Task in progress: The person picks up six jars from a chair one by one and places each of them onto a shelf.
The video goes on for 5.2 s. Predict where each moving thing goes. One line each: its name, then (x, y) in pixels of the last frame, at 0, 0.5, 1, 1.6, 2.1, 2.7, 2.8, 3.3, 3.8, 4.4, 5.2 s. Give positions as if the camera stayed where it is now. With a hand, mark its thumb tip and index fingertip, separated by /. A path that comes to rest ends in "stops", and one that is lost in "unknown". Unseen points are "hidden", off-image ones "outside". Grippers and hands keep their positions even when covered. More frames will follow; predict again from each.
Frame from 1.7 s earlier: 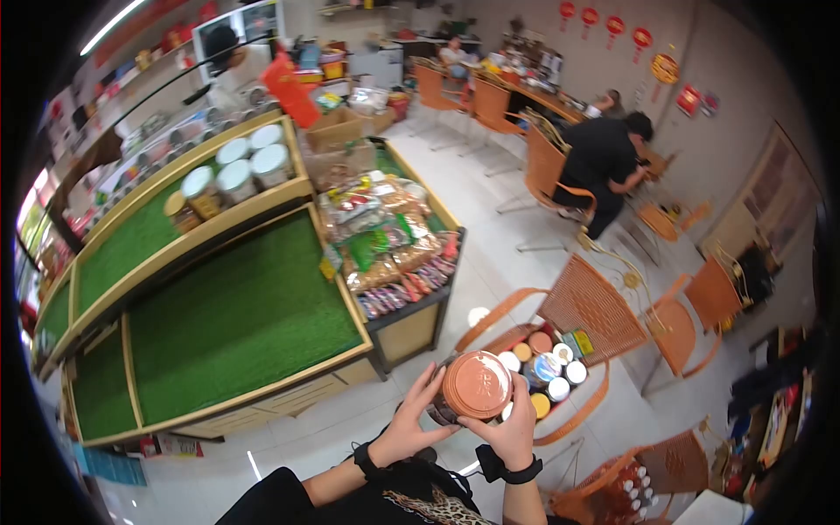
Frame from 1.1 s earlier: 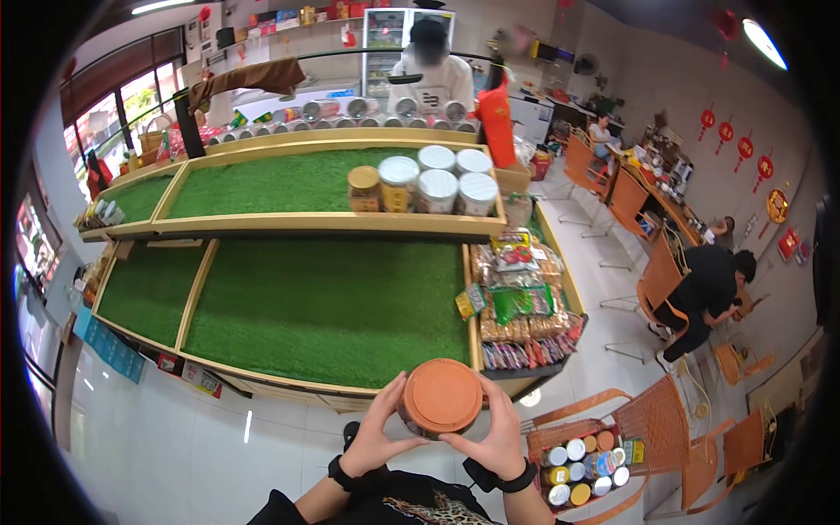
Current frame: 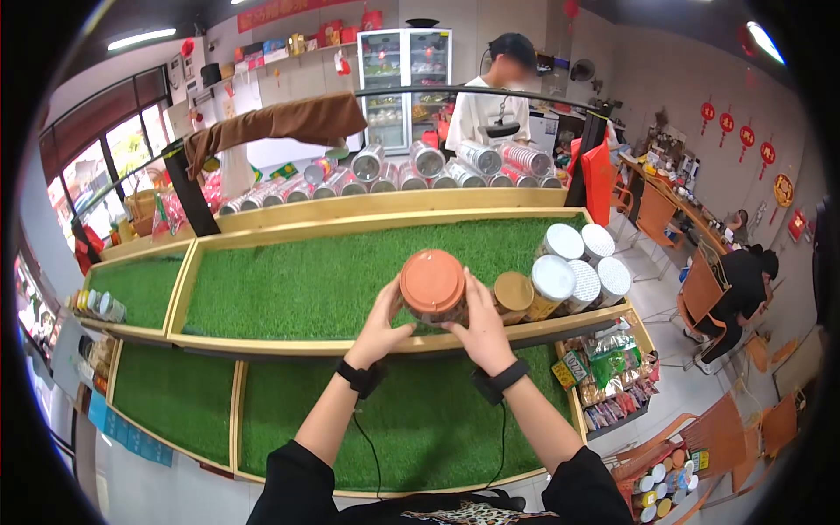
large orange-lidded jar with dark contents: (433, 289) (454, 296) stops
peanut jar with colorful blue lid: (672, 480) (672, 480) (672, 480) (672, 480) (672, 480) (672, 480) (672, 480) (672, 480) (672, 480) (673, 482) (723, 487)
left hand: (414, 326)/(400, 274) (435, 339)/(424, 283) (448, 350)/(424, 289) (453, 351)/(429, 297) (557, 414)/(565, 376) (650, 497)/(656, 480) (661, 502)/(668, 487) (686, 507)/(691, 498) (690, 469)/(684, 470) (673, 475)/(669, 475) (703, 502)/(719, 476)
right hand: (444, 326)/(466, 270) (463, 340)/(485, 300) (484, 358)/(503, 325) (495, 355)/(523, 320) (640, 491)/(657, 475) unknown

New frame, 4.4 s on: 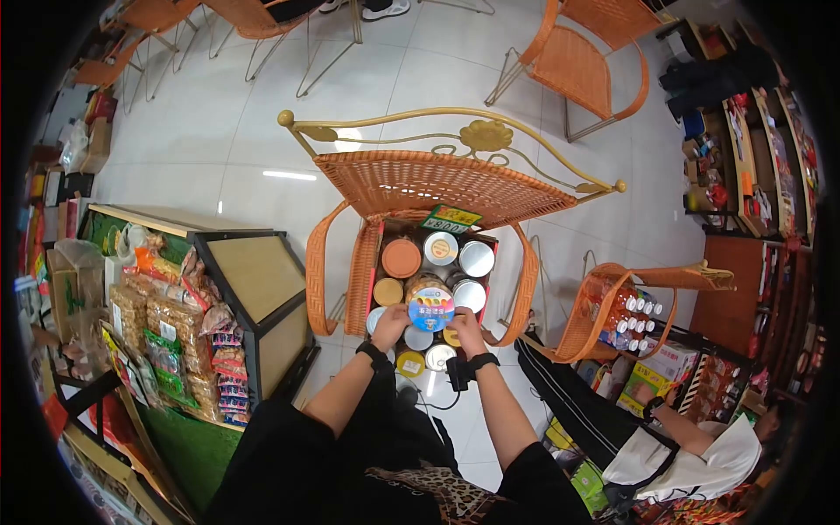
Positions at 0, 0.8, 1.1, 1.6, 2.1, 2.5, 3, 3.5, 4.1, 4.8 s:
peanut jar with colorful blue lid: (430, 304) (443, 515) outside outside outside outside outside outside stops
left hand: (410, 318)/(409, 309) outside/(403, 515) outside outside outside outside outside outside outside outside
right hand: (446, 321)/(451, 310) outside/(480, 518) outside outside outside outside outside outside outside outside

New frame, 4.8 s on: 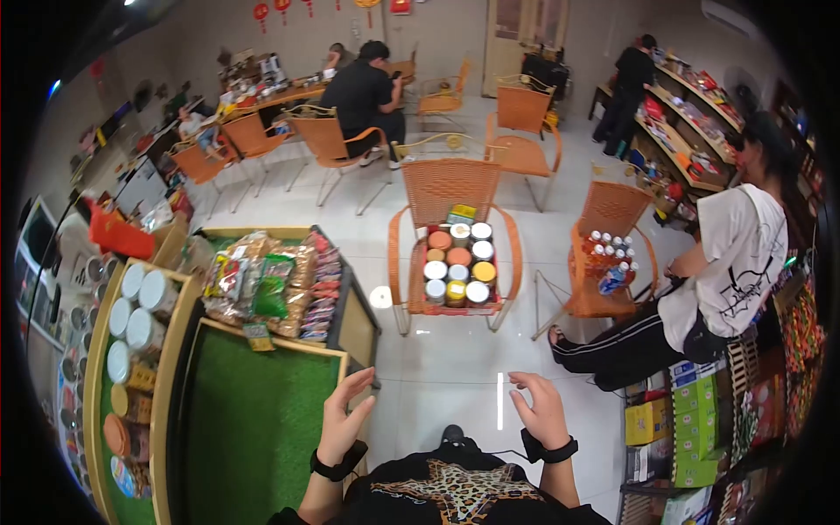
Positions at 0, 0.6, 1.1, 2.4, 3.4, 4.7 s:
orange-lidded snack jar: (458, 257) (458, 257) (458, 257) (459, 261) (422, 255) (204, 372)
left hand: (373, 402)/(369, 372) (406, 311)/(408, 293) (411, 236)/(412, 222) (458, 257)/(451, 261) (407, 274)/(399, 256) (228, 392)/(180, 390)
right hand: (512, 395)/(514, 377) (528, 339)/(528, 325) (499, 251)/(500, 243) (463, 269)/(470, 262) (427, 268)/(431, 234) (224, 386)/(185, 345)

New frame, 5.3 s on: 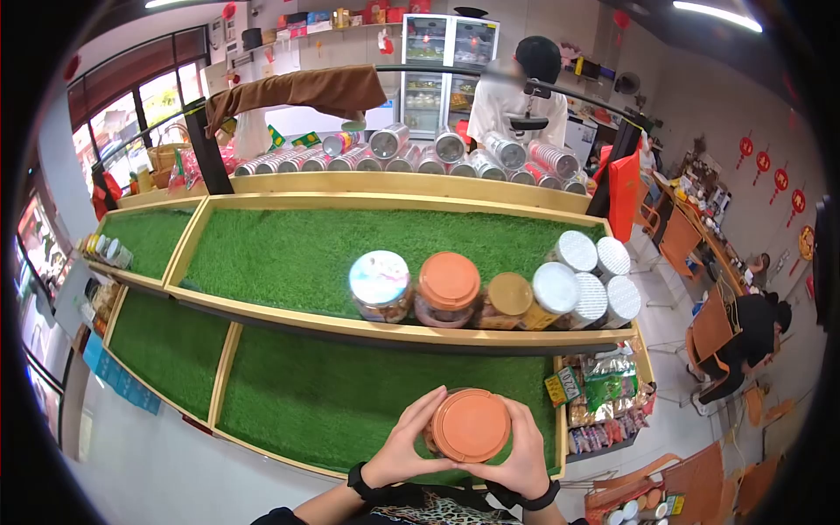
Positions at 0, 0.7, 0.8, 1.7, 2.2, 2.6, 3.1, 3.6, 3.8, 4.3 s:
orange-lidded snack jar: (467, 427) (414, 326) (424, 279) (446, 231) stops
left hand: (460, 464)/(445, 392) (375, 375)/(378, 275) (382, 330)/(385, 226) (421, 217)/(429, 218) (226, 400)/(132, 234) unknown
right hand: (459, 462)/(497, 399) (407, 378)/(430, 265) (418, 331)/(442, 215) (448, 241)/(472, 208) (506, 413)/(530, 364) outside/(583, 523) unknown

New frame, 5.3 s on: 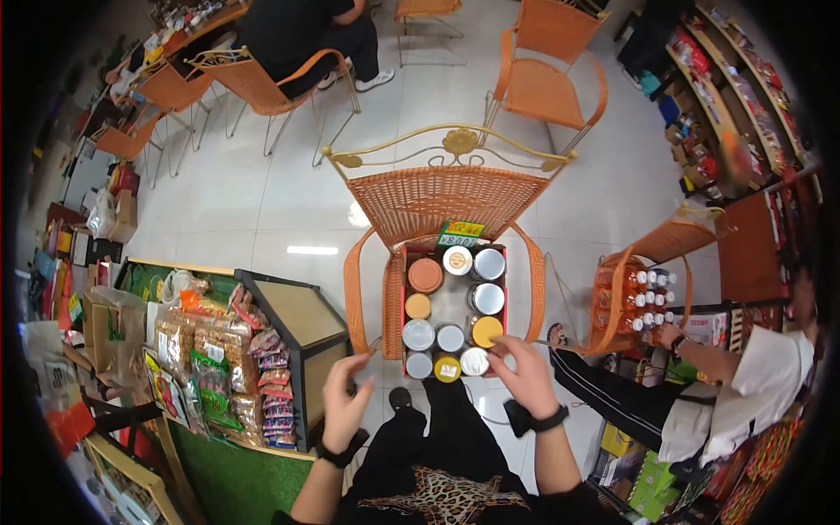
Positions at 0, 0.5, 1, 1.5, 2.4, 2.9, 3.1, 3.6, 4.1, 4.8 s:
orange-lidded snack jar: (425, 276) (421, 280) (421, 277) (420, 282) outside outside outside outside outside hidden
left hand: (372, 381)/(365, 359) (422, 294)/(413, 288) (421, 284)/(410, 277) (413, 302)/(405, 288) outside outside outside outside outside unknown
right hand: (489, 359)/(495, 342) (429, 291)/(424, 258) (430, 292)/(420, 255) (431, 304)/(424, 259) outside outside outside outside outside unknown

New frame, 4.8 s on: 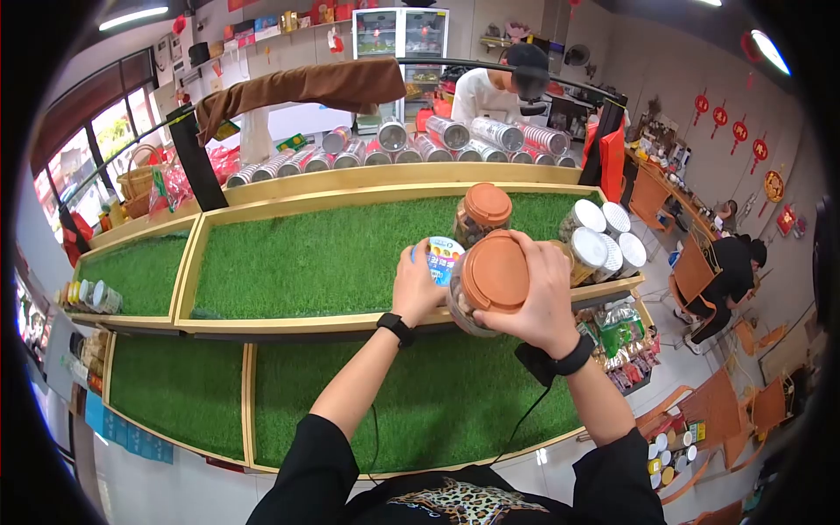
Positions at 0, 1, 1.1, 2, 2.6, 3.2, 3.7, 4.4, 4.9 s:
peanut jar with colorful blue lid: (438, 265) (377, 275) (378, 275) (387, 283) (387, 283) (387, 283) hidden hidden hidden
orange-lidded snack jar: (491, 282) (435, 269) (435, 267) (446, 272) (446, 272) (446, 272) hidden hidden hidden
left hand: (456, 280)/(425, 239) (392, 294)/(357, 248) (392, 295)/(354, 248) (522, 458)/(530, 442) outside outside (682, 477)/(686, 473) (718, 432)/(722, 432) (726, 441)/(729, 439)
right hand: (480, 310)/(515, 234) (430, 285)/(454, 230) (430, 285)/(452, 231) (619, 471)/(624, 469) outside outside (693, 518)/(692, 521) (718, 488)/(717, 490) (735, 480)/(735, 482)

